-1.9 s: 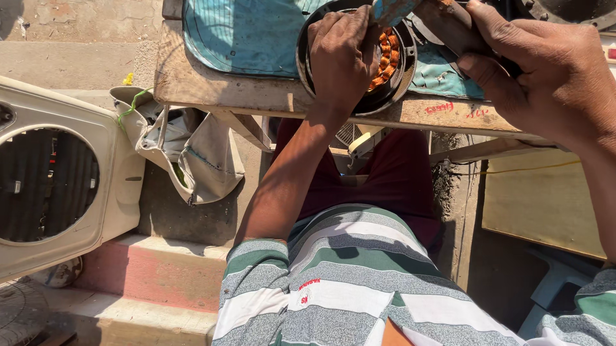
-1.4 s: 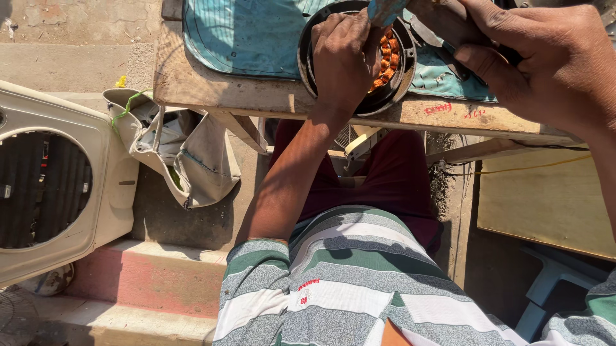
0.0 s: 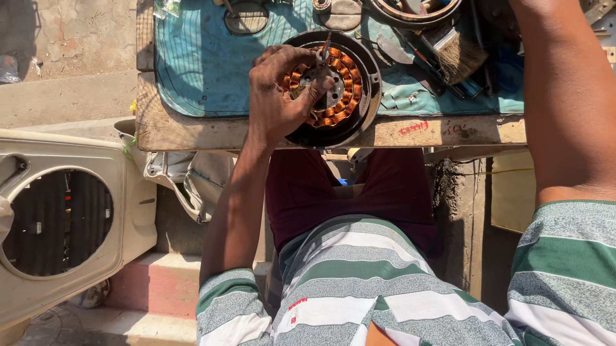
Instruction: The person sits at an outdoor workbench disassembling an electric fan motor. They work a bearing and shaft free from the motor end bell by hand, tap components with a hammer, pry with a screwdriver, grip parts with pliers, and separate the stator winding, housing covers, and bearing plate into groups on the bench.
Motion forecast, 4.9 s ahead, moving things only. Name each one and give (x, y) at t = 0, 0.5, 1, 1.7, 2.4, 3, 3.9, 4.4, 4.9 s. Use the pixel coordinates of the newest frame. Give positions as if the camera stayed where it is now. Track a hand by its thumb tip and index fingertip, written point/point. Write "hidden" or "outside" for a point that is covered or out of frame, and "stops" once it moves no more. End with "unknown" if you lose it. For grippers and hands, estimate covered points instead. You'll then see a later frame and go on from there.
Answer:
metal rotor ring: (416, 7) (416, 7) (428, 7) (462, 10) (425, 80) hidden (375, 211) (224, 110) (265, 83)
left hand: (331, 87)/(313, 56) (339, 142)/(306, 60) (332, 132)/(281, 50) (274, 114)/(257, 60) (277, 115)/(257, 62) (354, 111)/(373, 92) (361, 158)/(376, 148) (286, 122)/(258, 77) (332, 153)/(269, 85)

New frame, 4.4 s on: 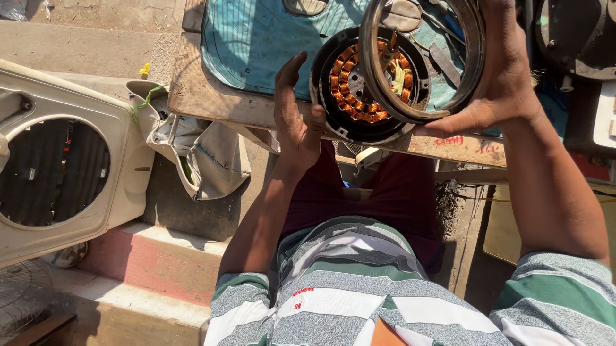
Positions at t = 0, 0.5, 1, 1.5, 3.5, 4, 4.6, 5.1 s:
blue-headed hammer: hidden hidden hidden hidden hidden (539, 89) (444, 70) (460, 63)
copper-wound stator in black housing: (371, 85) (368, 83) (368, 86) (367, 86) (350, 75) (352, 80) (353, 85) (349, 83)
metal rotor ring: (422, 56) (368, 72) (367, 81) (368, 84) (356, 77) (360, 81) (361, 83) (356, 81)
left hand: (321, 111)/(299, 62) (358, 152)/(308, 72) (362, 155)/(311, 75) (362, 157)/(312, 78) (304, 105)/(360, 25) (303, 118)/(358, 31) (305, 122)/(361, 31) (309, 124)/(348, 33)
right hand: (418, 136)/outside (389, 141)/(395, 32) (384, 147)/(392, 44) (386, 152)/(387, 51) unknown

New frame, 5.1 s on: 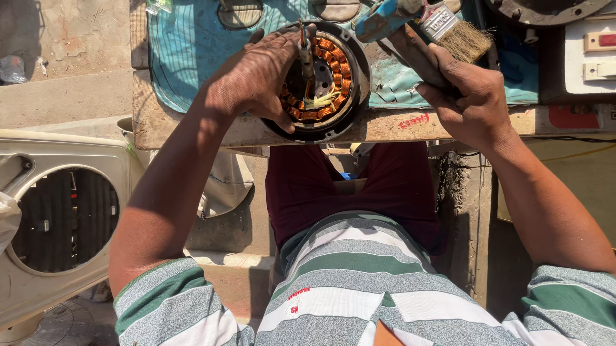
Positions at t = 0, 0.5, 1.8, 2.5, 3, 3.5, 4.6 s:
blue-headed hammer: (406, 40) (432, 63) (446, 90) (447, 96) (454, 23) (456, 4) (456, 4)
copper-wound stator in black housing: (310, 81) (312, 70) (311, 70) (311, 69) (316, 69) (324, 73) (325, 73)
metal rotor ring: (311, 80) (313, 69) (312, 70) (312, 69) (316, 68) (325, 71) (325, 72)
left hand: (287, 127)/(304, 30) (330, 118)/(280, 39) (306, 102)/(278, 55) (323, 103)/(282, 53) (314, 102)/(289, 47) (349, 114)/(288, 50) (327, 144)/(263, 58)
right hand: (417, 93)/(422, 50) (442, 109)/(456, 68) (454, 138)/(462, 100) (452, 143)/(461, 107) (459, 38)/(464, 23) unknown

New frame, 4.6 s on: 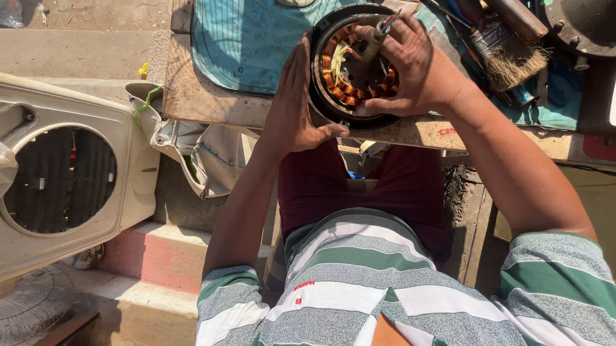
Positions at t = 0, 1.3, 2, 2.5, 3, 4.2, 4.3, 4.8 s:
copper-wound stator in black housing: (362, 67) (361, 68) (359, 63) (362, 61) (323, 55) (304, 47) stops
metal rotor ring: (363, 66) (361, 67) (362, 61) (364, 60) (324, 53) (305, 46) stops
round grey motor cover: (584, 21) (584, 21) (584, 21) (584, 21) (584, 21) outside outside (438, 87)
left hand: (350, 140)/(302, 42) (351, 135)/(304, 41) (342, 125)/(297, 36) (333, 82)/(297, 27) (256, 35)/(245, 16) (266, 158)/(243, 129) (317, 157)/(308, 123) (385, 107)/(368, 82)
right hand: (357, 114)/(364, 35) (363, 110)/(368, 15) (350, 103)/(366, 13) (408, 42)/(424, 26) (376, 39)/(368, 39) (578, 54)/outside outside (485, 90)/(450, 87)

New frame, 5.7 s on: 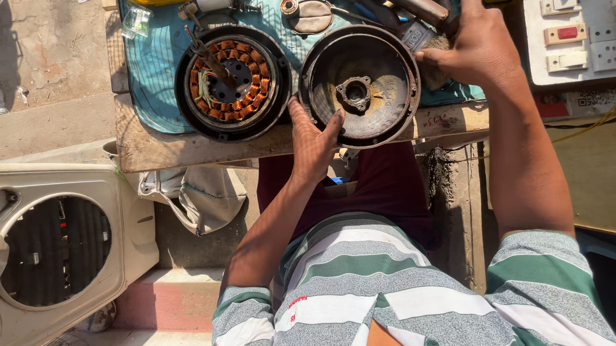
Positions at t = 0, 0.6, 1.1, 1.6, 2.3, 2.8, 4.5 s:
round grey motor cover: (359, 86) (369, 37) (372, 27) (370, 32) (374, 29) (372, 27) (370, 54)
red-handled paintbrush: (418, 37) (502, 26) (414, 34) (421, 20) (407, 47) (395, 87) (465, 6)
left hand: (344, 112)/(292, 95) (333, 63)/outside (328, 58)/outside (328, 70)/outside (339, 63)/outside (329, 70)/outside (350, 89)/(378, 64)
right hand: (415, 55)/(445, 7) (466, 22)/(477, 3) (393, 37)/(390, 21) (384, 33)/(391, 18) (370, 68)/(376, 50) (374, 52)/(372, 38) (441, 7)/(442, 3)

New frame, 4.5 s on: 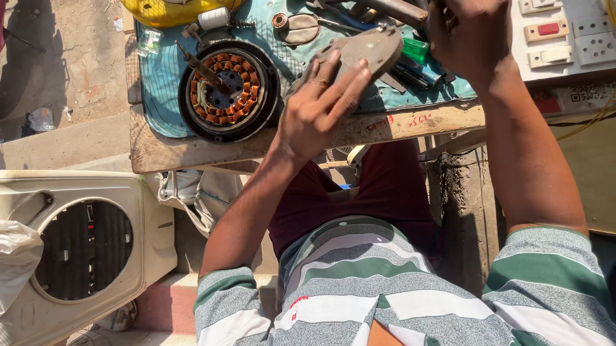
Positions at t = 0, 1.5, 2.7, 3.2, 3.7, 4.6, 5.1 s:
round grey motor cover: (351, 60) (364, 101) (361, 105) (368, 99) stops
red-handled paintbrush: (448, 12) hidden outside outside outside outside hidden
green-handled screwdriver: (412, 48) (402, 35) hidden hidden (422, 63) (402, 62) (389, 61)
left hand: (344, 95)/(367, 70) (387, 129)/(379, 68) (391, 129)/(375, 72) (388, 142)/(396, 83) (386, 143)/(397, 91) (384, 148)/(396, 89) (386, 139)/(388, 89)
right hand: (430, 14)/(431, 11) outside (387, 4)/(358, 8) unknown

